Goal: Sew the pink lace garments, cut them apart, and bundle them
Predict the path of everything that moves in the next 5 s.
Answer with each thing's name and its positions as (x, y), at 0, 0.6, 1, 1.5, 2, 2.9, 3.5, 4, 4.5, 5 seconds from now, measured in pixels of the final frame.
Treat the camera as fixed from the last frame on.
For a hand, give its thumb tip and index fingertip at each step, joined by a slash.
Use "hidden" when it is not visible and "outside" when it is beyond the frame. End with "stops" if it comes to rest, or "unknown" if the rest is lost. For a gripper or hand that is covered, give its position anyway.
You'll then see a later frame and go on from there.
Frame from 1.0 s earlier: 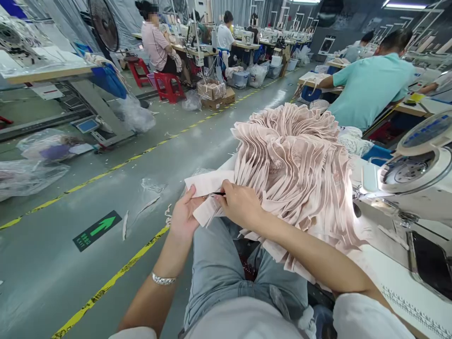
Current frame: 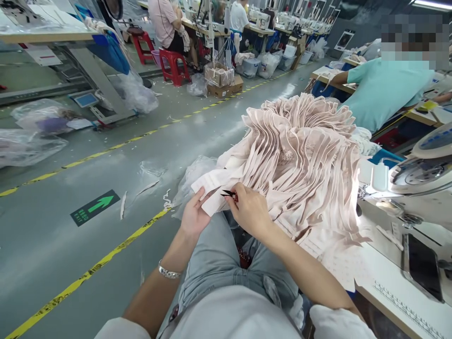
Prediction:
orange thread snips: (231, 195) (240, 195) (230, 197) (240, 198) (235, 201) (234, 198) (242, 204) stops
left hand: (206, 187)/(212, 181) (215, 193)/(216, 188) (211, 188)/(220, 185) (213, 194)/(214, 186) (213, 193)/(215, 190) (213, 192)/(221, 186) (214, 191)/(222, 187) (233, 209)/(232, 203) (216, 193)/(219, 189) (223, 200)/(222, 189)
right hand: (227, 195)/(232, 193) (236, 195)/(239, 192) (228, 198)/(231, 197) (236, 200)/(239, 196) (234, 200)/(237, 201) (233, 199)/(235, 198) (239, 202)/(241, 201) stops

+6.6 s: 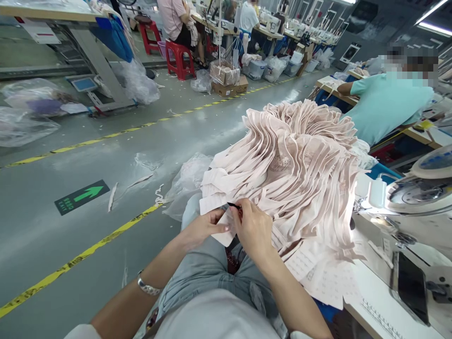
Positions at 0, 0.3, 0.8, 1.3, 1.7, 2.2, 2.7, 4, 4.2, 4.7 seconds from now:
orange thread snips: (237, 207) (238, 213) (236, 207) (239, 213) (236, 208) (238, 209) (244, 213) (240, 211) (238, 207) (242, 214)
left hand: (229, 222)/(230, 213) (210, 193)/(215, 186) (226, 220)/(229, 206) (210, 193)/(215, 184) (226, 218)/(228, 200) (227, 214)/(227, 198) (222, 204)/(224, 197) (215, 198)/(220, 187) (229, 218)/(234, 202) (213, 191)/(220, 185)
right hand: (235, 204)/(238, 207) (237, 211)/(239, 208) (234, 206)/(236, 209) (237, 211)/(239, 208) (236, 205)/(237, 209) (236, 207)/(239, 206) (241, 211)/(242, 209) (239, 207)/(241, 209) (238, 205)/(240, 208) (240, 212)/(243, 208)

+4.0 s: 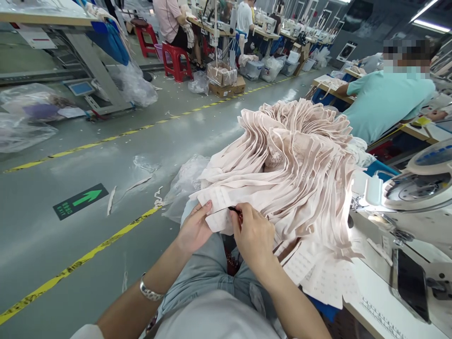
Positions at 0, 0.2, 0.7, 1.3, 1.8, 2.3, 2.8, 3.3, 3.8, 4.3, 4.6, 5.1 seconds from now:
orange thread snips: (237, 212) (235, 208) (239, 215) (239, 212) (238, 211) (245, 223) (244, 212) (249, 219) (245, 214) (246, 216) (245, 211) (249, 219)
left hand: (212, 200)/(217, 189) (226, 219)/(231, 203) (210, 192)/(217, 186) (224, 211)/(226, 200) (219, 204)/(228, 200) (218, 196)/(223, 189) (237, 224)/(237, 210) (220, 196)/(224, 186) (240, 233)/(240, 220) (222, 201)/(230, 196) (238, 224)/(239, 208) (222, 202)/(230, 196)
right hand: (236, 208)/(238, 210) (235, 206)/(237, 209) (236, 213)/(239, 209) (236, 210)/(239, 209) (238, 209)/(240, 212) (241, 222)/(244, 217) (245, 209)/(247, 212) (246, 217)/(248, 214) (245, 208)/(246, 212) (245, 214)/(247, 214) (244, 208)/(247, 213) (245, 216)/(248, 215)

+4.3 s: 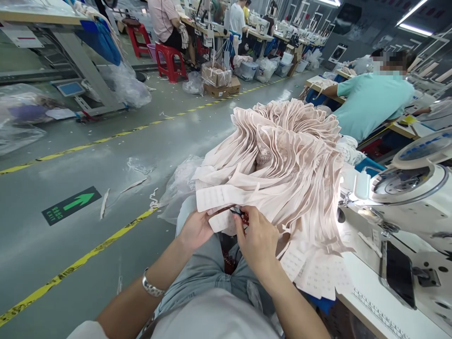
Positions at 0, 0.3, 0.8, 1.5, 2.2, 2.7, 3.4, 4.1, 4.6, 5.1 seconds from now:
stack of pink lace garments: (278, 177) (278, 177) (277, 178) (277, 178) (278, 178) (277, 177) (277, 178) (273, 176) (268, 171) (265, 162)
orange thread snips: (241, 214) (240, 209) (243, 216) (244, 220) (241, 210) (244, 218) (243, 219) (250, 218) (233, 219) (254, 156)
left hand: (217, 200)/(224, 195) (232, 222)/(234, 206) (217, 201)/(225, 195) (220, 198)/(223, 193) (231, 217)/(234, 203) (220, 196)/(224, 193) (217, 196)/(225, 197) (210, 173)/(215, 170) (208, 192)/(216, 187) (231, 170)/(231, 162)
right hand: (239, 212)/(242, 212) (239, 206)/(241, 211) (239, 214)/(242, 213) (239, 217)/(243, 213) (240, 208)/(242, 212) (242, 216)/(244, 214) (241, 217)/(245, 211) (246, 217)/(246, 209) (233, 218)/(230, 202) (249, 156)/(247, 148)

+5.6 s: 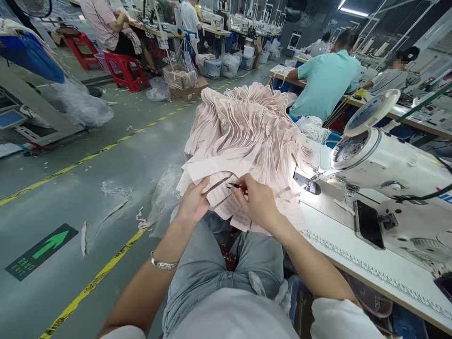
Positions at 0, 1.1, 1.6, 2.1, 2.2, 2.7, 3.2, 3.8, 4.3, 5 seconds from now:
orange thread snips: (240, 187) (241, 195) (240, 195) (248, 204) (246, 203) (246, 200) (245, 201) (246, 200) (255, 203) (248, 199)
left hand: (211, 175)/(213, 169) (212, 185)/(214, 180) (234, 205)/(230, 195) (221, 197)/(223, 187) (222, 198)/(223, 188) (215, 200)/(226, 191) (240, 211)/(235, 199) (225, 198)/(225, 186) (246, 212)/(240, 198) (217, 197)/(221, 187)
right hand: (234, 185)/(238, 183) (235, 195)/(241, 192) (237, 195)/(241, 193) (243, 204)/(249, 201) (241, 203)/(247, 201) (242, 200)/(247, 199) (243, 200)/(247, 200) (242, 201)/(247, 199) (251, 202)/(256, 201) (247, 200)/(250, 201)

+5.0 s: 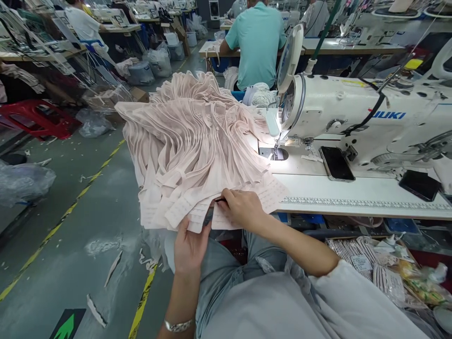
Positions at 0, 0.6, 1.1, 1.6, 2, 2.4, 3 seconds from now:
orange thread snips: (220, 199) (232, 203) (224, 201) (231, 207) (218, 203) (231, 200) (224, 202)
left hand: (186, 214)/(189, 201) (194, 210)/(191, 199) (216, 217)/(210, 205) (200, 215)/(195, 201) (197, 215)/(189, 202) (221, 215)/(209, 203) (206, 213)/(204, 205)
right hand: (219, 201)/(224, 199) (225, 204)/(230, 199) (222, 203)/(226, 200) (226, 208)/(231, 202) (216, 206)/(221, 202) (228, 202)/(233, 198) (223, 204)/(228, 201)

